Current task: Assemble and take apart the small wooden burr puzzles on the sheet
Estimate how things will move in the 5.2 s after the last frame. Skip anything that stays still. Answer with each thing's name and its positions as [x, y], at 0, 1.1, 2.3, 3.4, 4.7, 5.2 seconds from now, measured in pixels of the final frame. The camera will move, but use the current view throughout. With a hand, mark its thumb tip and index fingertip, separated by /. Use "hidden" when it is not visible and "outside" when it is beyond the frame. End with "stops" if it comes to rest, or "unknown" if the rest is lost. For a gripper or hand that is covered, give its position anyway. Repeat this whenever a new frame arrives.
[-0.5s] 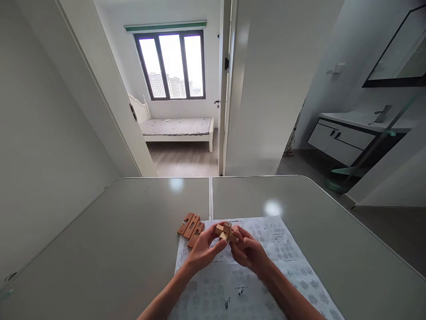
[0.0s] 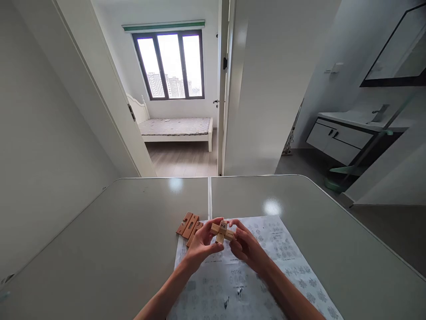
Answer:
left hand: [225, 247]/[224, 221] [227, 246]/[225, 223] [222, 235]/[228, 225] [223, 235]/[222, 226] [227, 239]/[220, 224] [227, 239]/[221, 222]
right hand: [235, 228]/[230, 229] [227, 231]/[226, 231] [226, 231]/[232, 245] [224, 233]/[222, 239] [225, 235]/[226, 230] [225, 236]/[222, 232]

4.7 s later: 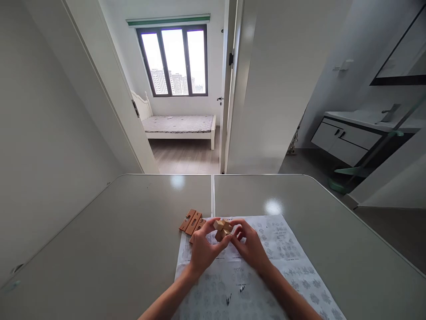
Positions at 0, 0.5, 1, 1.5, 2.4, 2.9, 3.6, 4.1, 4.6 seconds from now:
left hand: [230, 236]/[223, 222] [230, 237]/[224, 219] [229, 238]/[225, 222] [230, 238]/[226, 221] [228, 243]/[225, 220] [227, 245]/[225, 223] stops

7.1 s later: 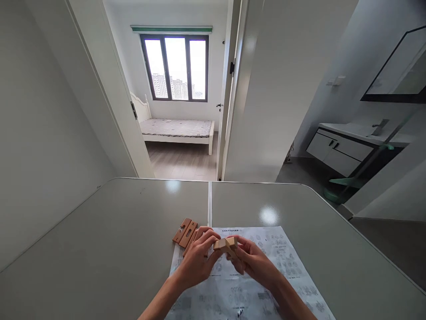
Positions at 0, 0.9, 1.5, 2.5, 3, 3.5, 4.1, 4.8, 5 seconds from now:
light wooden burr puzzle: [226, 245] [219, 246] [208, 246] [203, 243] stops
left hand: [221, 248]/[221, 253] [215, 257]/[211, 262] [215, 259]/[205, 242] [170, 215]/[157, 228] [170, 218]/[158, 228] [170, 218]/[158, 227] [170, 219]/[159, 228] [175, 217]/[163, 224] [175, 217]/[164, 224]
right hand: [235, 246]/[224, 245] [227, 248]/[228, 239] [219, 258]/[215, 253] [227, 256]/[226, 264] [229, 258]/[229, 269] [232, 269]/[230, 283] [231, 272]/[231, 281] [229, 271]/[232, 278] [230, 272]/[232, 277]

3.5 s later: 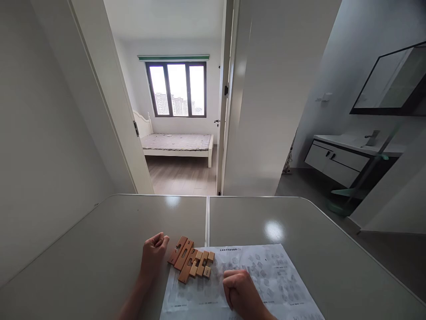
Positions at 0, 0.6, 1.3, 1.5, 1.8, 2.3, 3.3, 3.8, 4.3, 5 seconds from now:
left hand: [167, 237]/[156, 247] [168, 238]/[156, 248] [173, 236]/[161, 244] [173, 236]/[161, 244] [174, 234]/[162, 243] [174, 233]/[162, 244] [191, 231]/[187, 223] [189, 231]/[187, 224] [190, 230]/[185, 224] [193, 226]/[186, 224]
right hand: [232, 295]/[229, 312] [231, 299]/[231, 309] [230, 298]/[232, 305] [230, 298]/[232, 304] [230, 298]/[232, 305] [231, 294]/[231, 303] [227, 257]/[223, 263] [228, 255]/[223, 262] [226, 237]/[220, 243] [224, 239]/[220, 243]

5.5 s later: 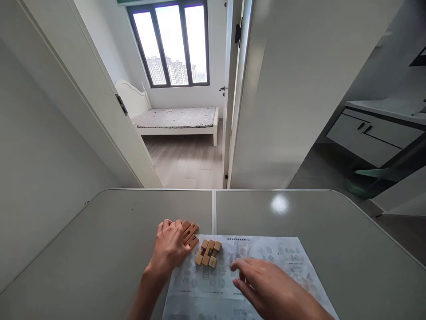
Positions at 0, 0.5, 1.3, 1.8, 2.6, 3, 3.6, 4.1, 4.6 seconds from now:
reddish flat wooden piece with side notch: [185, 226] [185, 226] hidden hidden [182, 236] [181, 233] stops
reddish flat wooden piece with closed slot: [190, 232] [190, 233] [199, 230] [201, 230] [229, 270] [231, 275] [237, 250] [276, 211] [270, 208]
reddish flat notched piece with dark mark: [191, 244] [191, 244] [191, 244] [191, 244] [191, 244] [189, 249] [211, 236] [272, 212] [260, 211]
left hand: [189, 242]/[185, 237] [189, 243]/[186, 236] [192, 233]/[192, 225] [202, 230]/[200, 236] [178, 237]/[174, 240] [184, 251]/[179, 252] [195, 241]/[193, 252] [245, 220]/[244, 237] [250, 219]/[250, 235]
right hand: [237, 281]/[231, 281] [240, 285]/[235, 287] [237, 283]/[233, 286] [235, 279]/[229, 281] [237, 271]/[244, 286] [238, 274]/[244, 289] [246, 252]/[248, 268] [279, 219]/[267, 212] [274, 223]/[265, 202]

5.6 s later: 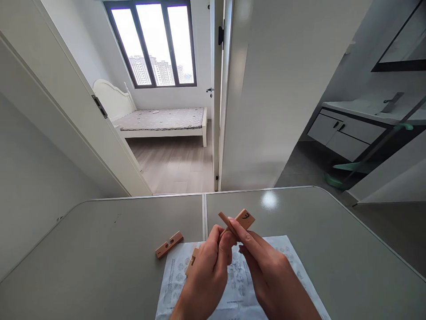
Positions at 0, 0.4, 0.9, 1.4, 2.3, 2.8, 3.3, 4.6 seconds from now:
reddish flat wooden piece with side notch: [169, 245] [169, 245] [169, 245] [169, 245] [169, 245] [169, 245] [163, 251] [227, 227]
reddish flat wooden piece with closed slot: [232, 228] [231, 235] [223, 234] [221, 234] [168, 210] [149, 209] [138, 214] [196, 224]
reddish flat notched piece with dark mark: [238, 224] [237, 225] [227, 224] [225, 221] [170, 204] [152, 204] [140, 207] [199, 217]
left hand: [229, 234]/[233, 252] [226, 233]/[227, 252] [219, 234]/[216, 255] [215, 234]/[217, 253] [169, 212]/[175, 221] [150, 213]/[161, 219] [137, 218]/[152, 224] [203, 231]/[212, 234]
right hand: [246, 250]/[229, 218] [241, 255]/[228, 220] [243, 258]/[224, 235] [242, 257]/[223, 233] [231, 265]/[218, 258] [188, 249]/[175, 244] [166, 251]/[166, 248] [237, 222]/[237, 220]

